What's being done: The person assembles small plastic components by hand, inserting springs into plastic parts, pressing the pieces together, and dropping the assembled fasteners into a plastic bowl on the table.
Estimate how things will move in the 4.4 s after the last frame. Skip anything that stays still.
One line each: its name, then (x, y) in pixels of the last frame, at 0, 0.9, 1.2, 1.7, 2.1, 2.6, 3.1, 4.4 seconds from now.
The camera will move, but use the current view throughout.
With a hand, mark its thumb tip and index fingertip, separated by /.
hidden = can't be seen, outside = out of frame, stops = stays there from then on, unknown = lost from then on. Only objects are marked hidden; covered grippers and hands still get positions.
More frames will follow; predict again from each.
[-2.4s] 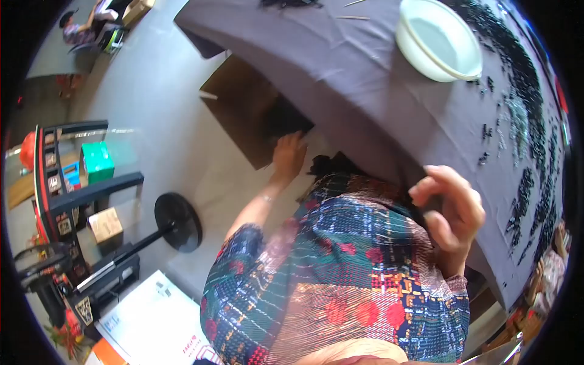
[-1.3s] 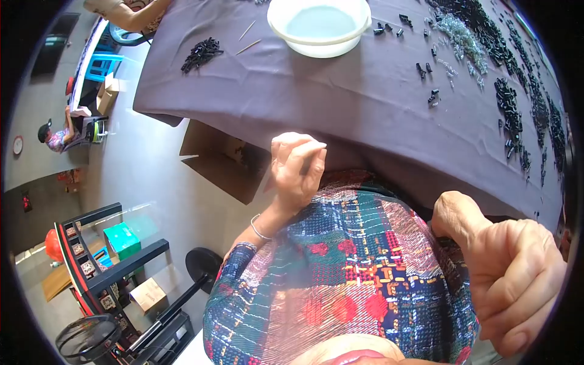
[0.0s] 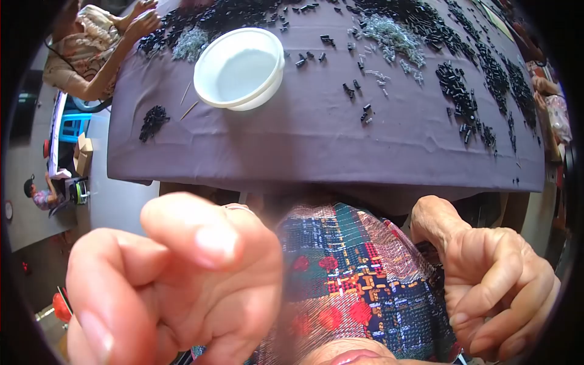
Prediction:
handful of black plastic parts: hidden hidden hidden outside (297, 28) hidden hidden (329, 90)

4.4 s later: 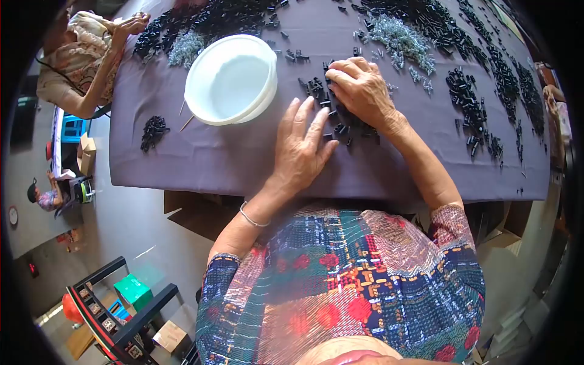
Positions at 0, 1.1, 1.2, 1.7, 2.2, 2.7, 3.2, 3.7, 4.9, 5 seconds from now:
handful of black plastic parts: (332, 102) (348, 110) stops
black plastic fastener barrel: hidden hidden hidden hidden hidden hidden (380, 99) (367, 143) (352, 149) (352, 151)
left hand: (331, 143)/(324, 111) (334, 125)/(339, 108) (337, 121)/(344, 105) (350, 119)/(353, 104) (341, 138)/(342, 125) (336, 159)/(339, 150) (331, 155)/(333, 145) (349, 162)/(344, 146) (350, 154)/(349, 150) (349, 155)/(349, 150)
right hand: (335, 86)/(332, 75) (372, 121)/(372, 113) (384, 116)/(385, 107) (393, 98)/(393, 90) (396, 104)/(398, 99) (392, 100)/(393, 92) (380, 99)/(379, 90) (371, 144)/(370, 135) (403, 117)/(404, 113) (400, 115)/(401, 111)

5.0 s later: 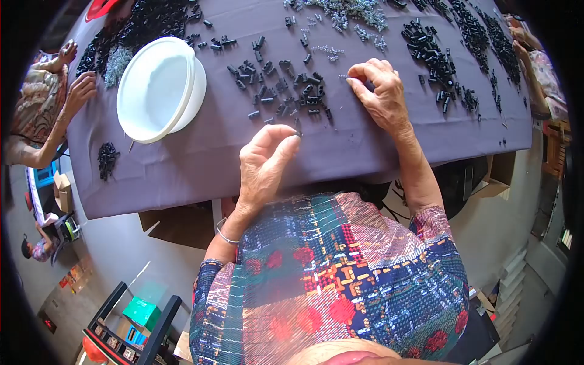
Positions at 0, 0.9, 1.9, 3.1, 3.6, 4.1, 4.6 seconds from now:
black plastic fastener barrel: (298, 134) (292, 150) (277, 150) (295, 150) (293, 146) (294, 137) (298, 139)
small metal spring: (344, 77) (305, 145) hidden hidden hidden hidden hidden
black plastic fastener plunger: hidden hidden (303, 104) (309, 141) (307, 140) (306, 135) (308, 131)
left hand: (296, 140)/(295, 134) (302, 153)/(296, 144) (287, 153)/(290, 144) (301, 150)/(302, 139) (302, 148)/(299, 139) (302, 141)/(300, 135) (295, 136)/(302, 132)
right hand: (350, 81)/(352, 77) (314, 147)/(315, 143) (315, 117)/(307, 105) (317, 146)/(317, 136) (315, 143)/(314, 134) (312, 136)/(311, 130) (308, 148)/(308, 124)

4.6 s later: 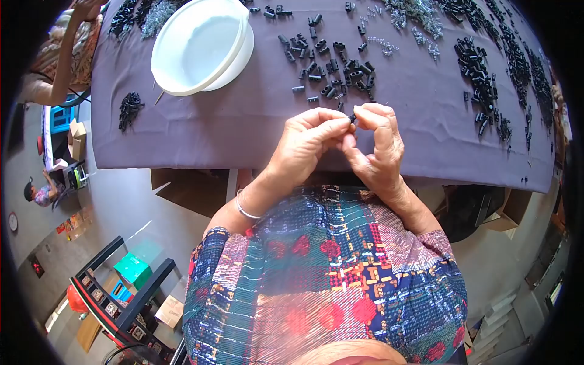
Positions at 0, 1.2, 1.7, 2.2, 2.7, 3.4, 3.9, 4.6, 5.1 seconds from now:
black plastic fastener barrel: (351, 120) (355, 127) (358, 135) (360, 136) (303, 92) (225, 48) stops
black plastic fastener plunger: (354, 117) (356, 124) (363, 130) (363, 131) hidden hidden hidden hidden hidden
black plastic fastener barrel: hidden hidden hidden hidden hidden hidden hidden (332, 96) (338, 124)
left hand: (339, 119)/(347, 117) (351, 126)/(352, 129) (337, 121)/(345, 122) (340, 120)/(348, 126) (343, 154)/(345, 148) (210, 41)/(201, 32) (323, 117)/(319, 113) (329, 99)/(331, 89) (337, 128)/(338, 114)
right hand: (349, 134)/(356, 109) (350, 139)/(355, 117) (351, 141)/(365, 122) (352, 140)/(364, 129) (344, 158)/(348, 140) (346, 98)/(346, 96) (391, 109)/(395, 103) (396, 109)/(401, 103) (396, 107)/(400, 103)

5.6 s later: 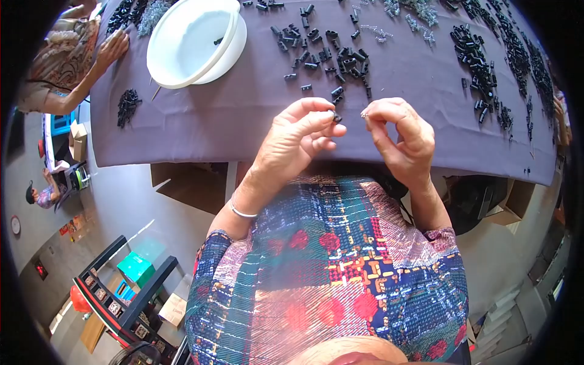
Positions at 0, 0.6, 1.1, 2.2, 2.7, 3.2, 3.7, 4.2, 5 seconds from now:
small metal spring: (364, 114) (350, 122) (345, 124) hidden hidden hidden hidden hidden hidden
black plastic fastener barrel: (336, 118) (344, 124) (339, 124) (319, 130) (320, 128) (336, 121) (336, 125) (336, 123) (339, 118)
black plastic fastener plunger: hidden hidden (335, 100) (335, 91) (334, 90) (352, 113) (348, 122) (346, 121) (343, 114)
left hand: (323, 112)/(328, 105) (339, 124)/(339, 116) (333, 131)/(333, 117) (309, 131)/(317, 129) (310, 129)/(319, 129) (327, 125)/(333, 120) (330, 132)/(335, 122) (332, 132)/(335, 120) (329, 121)/(337, 116)
right hand: (370, 121)/(372, 113) (362, 131)/(359, 121) (359, 130)/(355, 108) (341, 113)/(330, 96) (345, 102)/(339, 88) (354, 120)/(357, 104) (354, 129)/(356, 116) (349, 129)/(357, 120) (344, 134)/(347, 111)

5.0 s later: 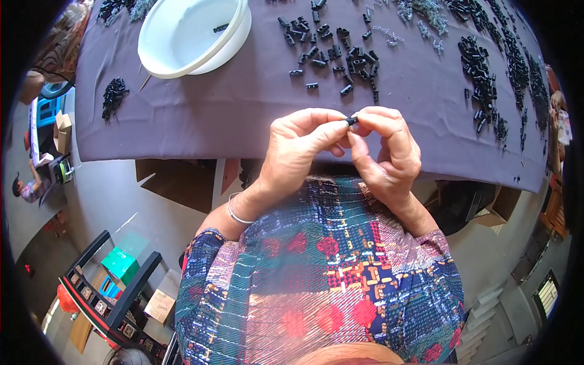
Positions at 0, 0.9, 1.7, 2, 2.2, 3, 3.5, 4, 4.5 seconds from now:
left hand: (339, 124)/(346, 119) (346, 120)/(354, 123) (345, 115)/(350, 120) (334, 113)/(346, 118) (337, 114)/(347, 120) (345, 122)/(349, 129) (345, 131)/(349, 137) (346, 135)/(348, 142) (347, 131)/(349, 130)
right hand: (352, 138)/(360, 116) (350, 135)/(361, 112) (343, 127)/(352, 106) (345, 130)/(361, 114) (344, 128)/(360, 114) (341, 128)/(359, 121) (341, 132)/(352, 124) stops

